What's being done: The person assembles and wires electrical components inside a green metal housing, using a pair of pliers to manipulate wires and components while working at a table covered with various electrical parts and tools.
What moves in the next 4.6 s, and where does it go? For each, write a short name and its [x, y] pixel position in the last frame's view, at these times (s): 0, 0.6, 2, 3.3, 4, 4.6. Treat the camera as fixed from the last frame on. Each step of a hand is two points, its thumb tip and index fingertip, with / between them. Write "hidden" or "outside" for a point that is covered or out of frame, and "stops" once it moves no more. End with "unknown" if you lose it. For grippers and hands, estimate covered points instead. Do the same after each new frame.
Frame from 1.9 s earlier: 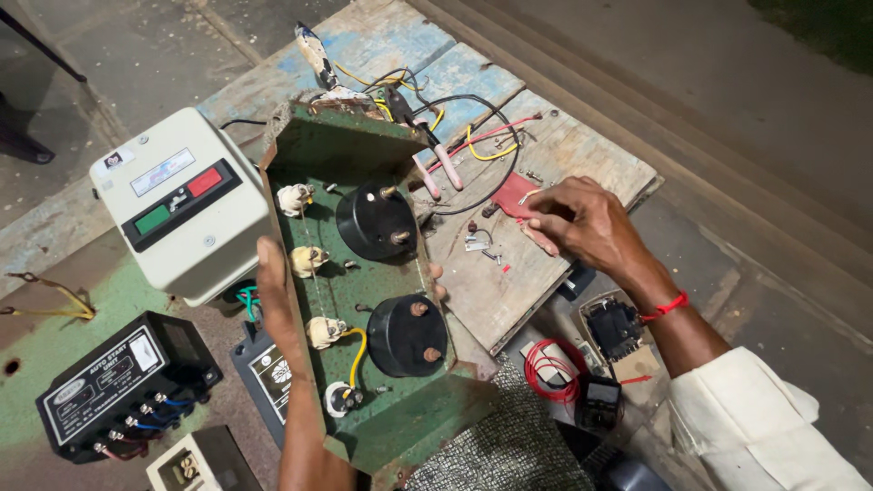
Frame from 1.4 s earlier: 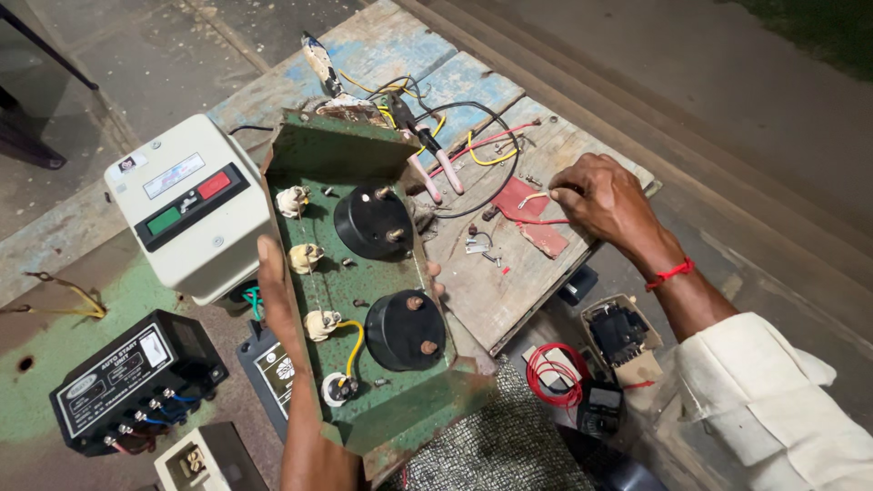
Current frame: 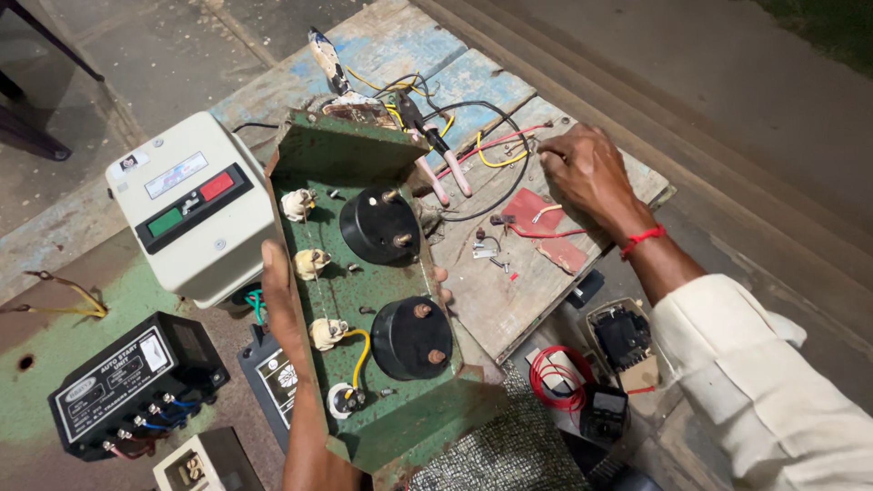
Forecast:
green metal housing with two black meters: [372, 293] [379, 296] [378, 297] [380, 301] [538, 387] [596, 396]
small metal nut: [537, 150] [536, 156] [345, 275] [346, 290] [515, 366] [573, 373]
left hand: [266, 259]/[325, 215] [284, 289]/[280, 250] [270, 253]/[326, 215] [276, 255]/[333, 220] [445, 350]/[504, 316] [535, 357]/[573, 340]
right hand: [546, 155]/[542, 149] [546, 151]/[545, 152] [362, 276]/[354, 260] [367, 297]/[349, 270] [569, 319]/[539, 309] [621, 327]/[601, 326]

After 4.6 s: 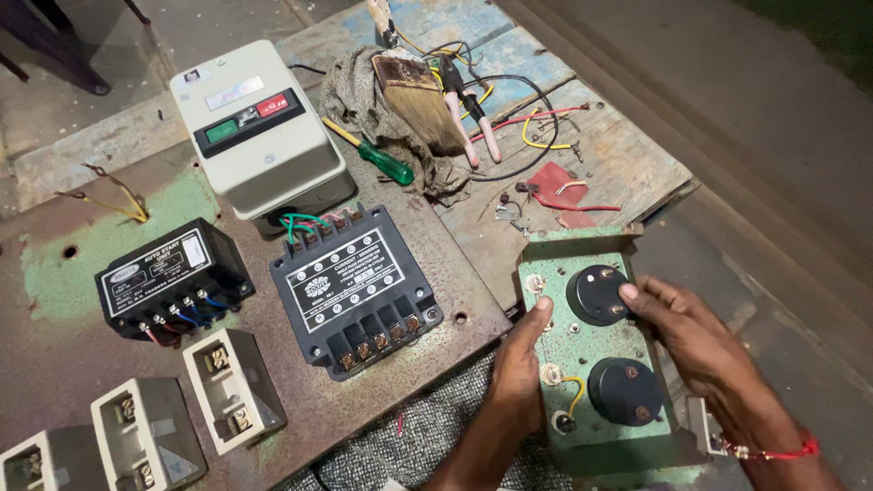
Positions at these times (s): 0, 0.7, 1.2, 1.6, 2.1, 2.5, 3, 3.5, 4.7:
green metal housing with two black meters: [593, 352] [584, 338] [565, 334] [566, 339] [553, 347] stops
small metal nut: [574, 327] [564, 328] [545, 324] [539, 321] [528, 331] [522, 327] [523, 322] hidden hidden
left hand: [542, 303]/[580, 297] [527, 311]/[547, 303] [500, 304]/[530, 300] [491, 300]/[529, 295] [487, 299]/[518, 290] stops
right hand: [627, 292]/[606, 294] [503, 155]/[495, 139] [489, 152]/[490, 146] [610, 262]/[606, 243] [549, 347]/[538, 323] [540, 338]/[529, 319] [541, 340]/[533, 318] [540, 344]/[533, 320] [532, 346]/[529, 321]

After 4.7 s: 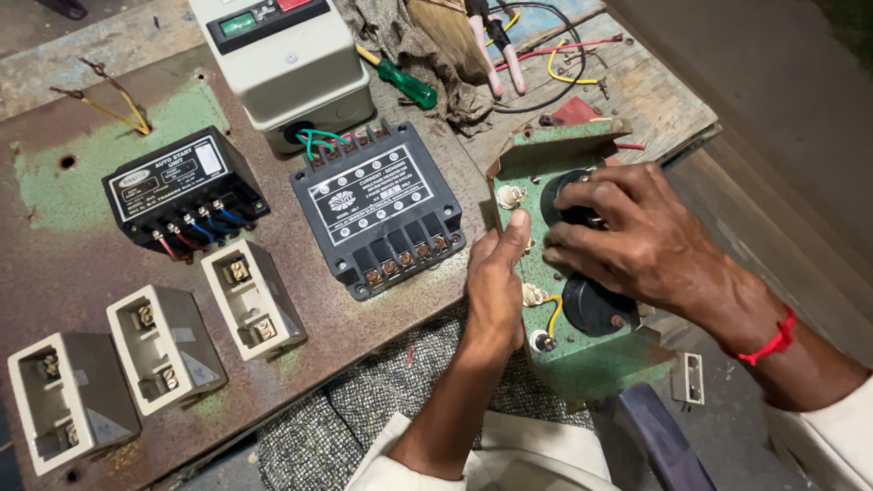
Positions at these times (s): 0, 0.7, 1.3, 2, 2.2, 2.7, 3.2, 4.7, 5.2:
left hand: [516, 216]/[544, 210] [514, 215]/[539, 211] [515, 215]/[539, 213] [513, 215]/[540, 214] [512, 215]/[539, 212] [520, 219]/[545, 224] [530, 220]/[553, 226] [538, 222]/[559, 230] [544, 221]/[558, 232]
right hand: [555, 261]/[556, 235] [577, 252]/[554, 242] [555, 263]/[553, 237] [552, 259]/[554, 239] [558, 265]/[553, 248] [556, 269]/[567, 253] [565, 287]/[569, 265] [587, 292]/[582, 281] [575, 288]/[585, 276]

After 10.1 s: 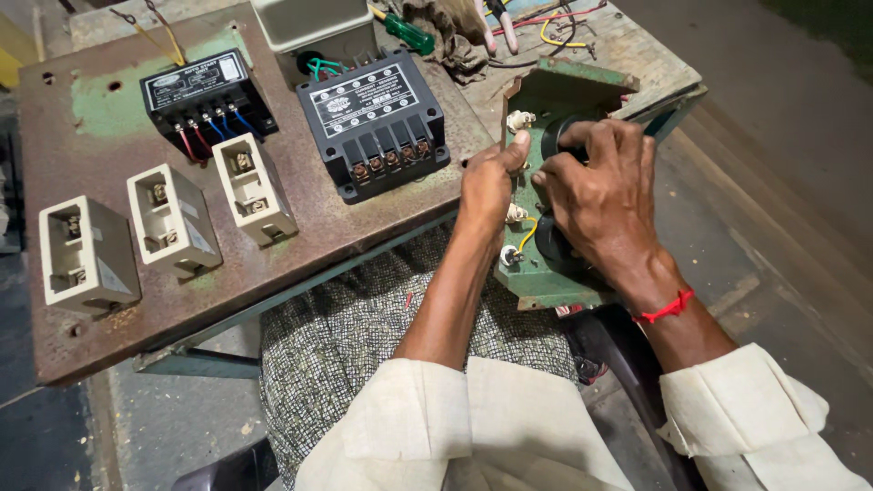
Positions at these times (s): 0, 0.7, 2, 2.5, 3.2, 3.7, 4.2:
left hand: [523, 135]/[537, 145] [522, 135]/[534, 147] [522, 135]/[534, 146] [523, 135]/[534, 148] [514, 136]/[524, 153] [512, 137]/[522, 142] [512, 140]/[518, 147]
right hand: [537, 182]/[548, 169] [548, 186]/[545, 176] [538, 180]/[547, 169] [543, 181]/[546, 168] [634, 155]/[630, 147] [590, 183]/[604, 171] [591, 181]/[607, 171]

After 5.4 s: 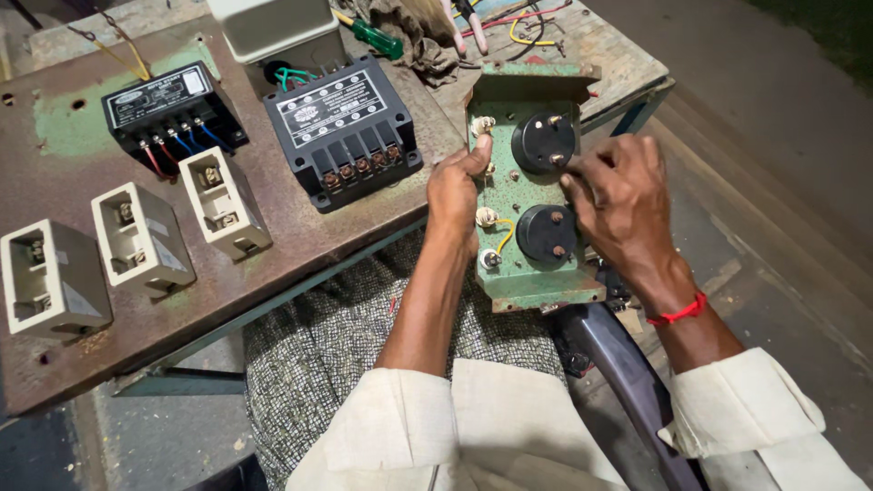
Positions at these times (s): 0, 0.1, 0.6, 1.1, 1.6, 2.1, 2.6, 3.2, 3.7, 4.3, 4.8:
green metal housing with two black meters: [531, 191] [531, 193] [532, 199] [524, 191] [514, 164] [505, 144] [505, 126] [503, 117] [499, 110] [491, 111] [495, 132]
small metal nut: [513, 175] [515, 178] [515, 184] [506, 169] [496, 138] [486, 121] [484, 111] [485, 105] [482, 97] [478, 95] [480, 111]
left hand: [486, 142]/[494, 145] [487, 141]/[498, 145] [486, 145]/[505, 152] [481, 129]/[499, 139] [475, 102]/[494, 107] [462, 85]/[448, 66] [462, 76]/[444, 56] [460, 67]/[453, 61] [456, 62]/[447, 53] [452, 61]/[450, 45] [456, 79]/[449, 57]
right hand: [567, 184]/[575, 168] [564, 180]/[575, 170] [562, 184]/[575, 175] [556, 170]/[570, 164] [544, 141]/[554, 128] [599, 74]/[599, 72] [553, 36]/[554, 33] [555, 22]/[554, 19] [530, 17]/[535, 22] [547, 2]/[549, 9] [483, 65]/[488, 63]

